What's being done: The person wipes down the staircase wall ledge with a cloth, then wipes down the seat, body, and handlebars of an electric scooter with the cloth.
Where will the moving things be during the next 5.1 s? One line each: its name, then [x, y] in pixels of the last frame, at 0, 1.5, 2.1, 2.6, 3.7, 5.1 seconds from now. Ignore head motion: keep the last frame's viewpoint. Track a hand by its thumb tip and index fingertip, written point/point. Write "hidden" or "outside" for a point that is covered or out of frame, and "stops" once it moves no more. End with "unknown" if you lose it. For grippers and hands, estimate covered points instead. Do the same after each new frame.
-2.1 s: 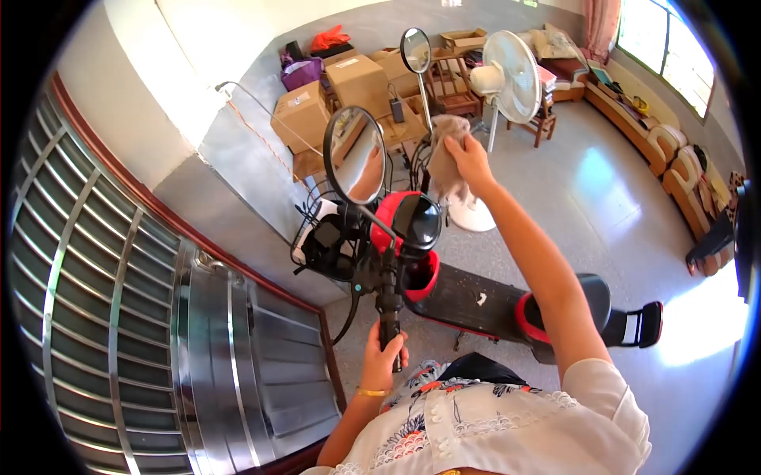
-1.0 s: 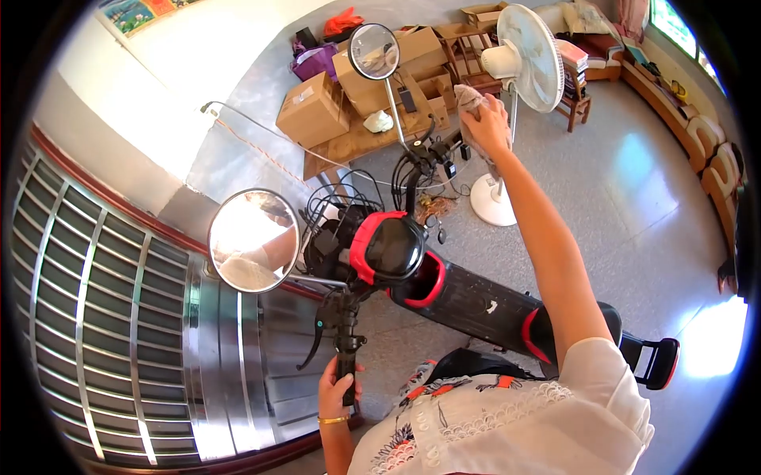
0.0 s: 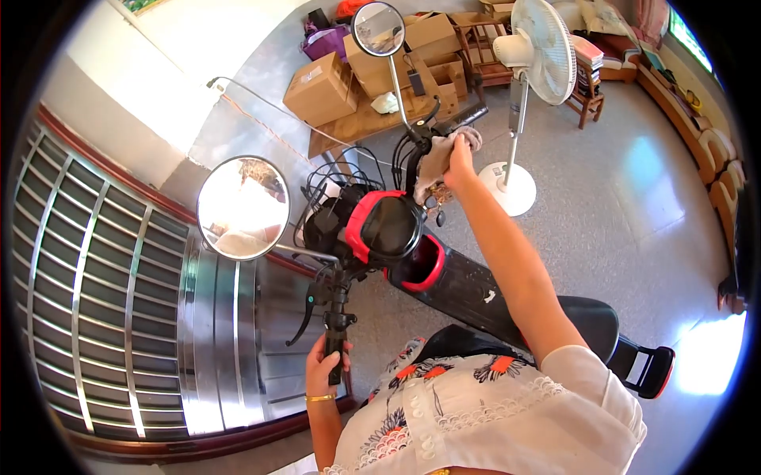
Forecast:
beige cleaning cloth: [440, 160] [377, 204] [380, 217] [380, 202] [422, 210] [374, 225]
red and black electric scooter: [385, 228] [371, 236] [371, 236] [369, 236] [375, 229] [380, 230]
right hand: [462, 134]/[454, 134] [388, 218]/[384, 209] [353, 247]/[351, 237] [379, 198]/[378, 183] [424, 216]/[428, 208] [354, 252]/[350, 241]

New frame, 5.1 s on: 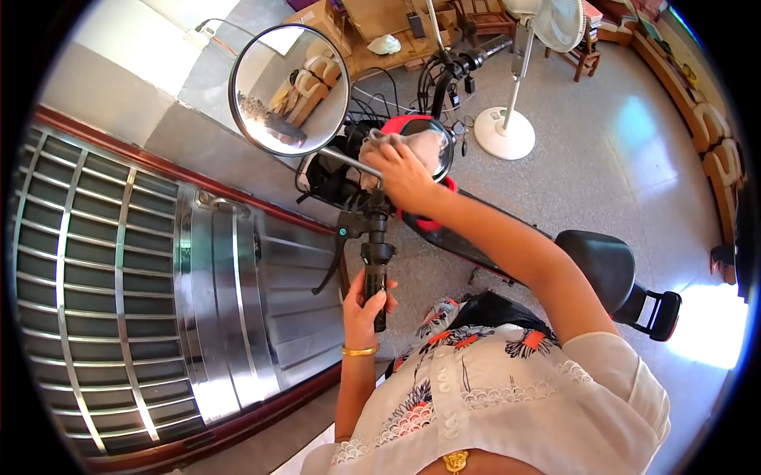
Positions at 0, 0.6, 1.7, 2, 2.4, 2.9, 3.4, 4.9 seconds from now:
beige cleaning cloth: [404, 150] [408, 175] [429, 129] [420, 204] [410, 185] [380, 159] [377, 173] [354, 232]
red and black electric scooter: [419, 150] [412, 148] [406, 150] [417, 152] [407, 154] [408, 158] [404, 158] [390, 163]
left hand: [383, 293]/[376, 267] [384, 294]/[375, 265] [383, 294]/[375, 268] [383, 294]/[376, 267] [376, 290]/[376, 265] [374, 283]/[377, 260] [376, 283]/[379, 261] [374, 273]/[392, 272]
right hand: [383, 180]/[378, 168] [423, 206]/[409, 190] [430, 135]/[439, 117] [444, 180]/[441, 176] [419, 147]/[395, 157] [377, 171]/[375, 146] [384, 189]/[383, 152] [330, 274]/[332, 265]

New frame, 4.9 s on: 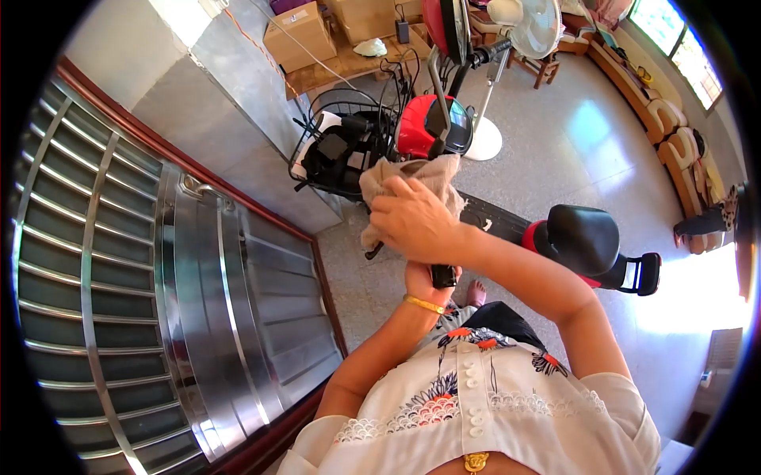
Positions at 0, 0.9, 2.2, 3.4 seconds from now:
beige cleaning cloth: [414, 184] [431, 163] [456, 185] [443, 271]
red and black electric scooter: [434, 127] [453, 124] [470, 125] [463, 128]
left hand: [417, 238]/[437, 235] [405, 242]/[428, 228] [385, 251]/[386, 236] [397, 260]/[403, 245]
right hand: [384, 233]/[385, 224] [445, 192]/[439, 172] [457, 203]/[457, 204] [450, 248]/[424, 253]

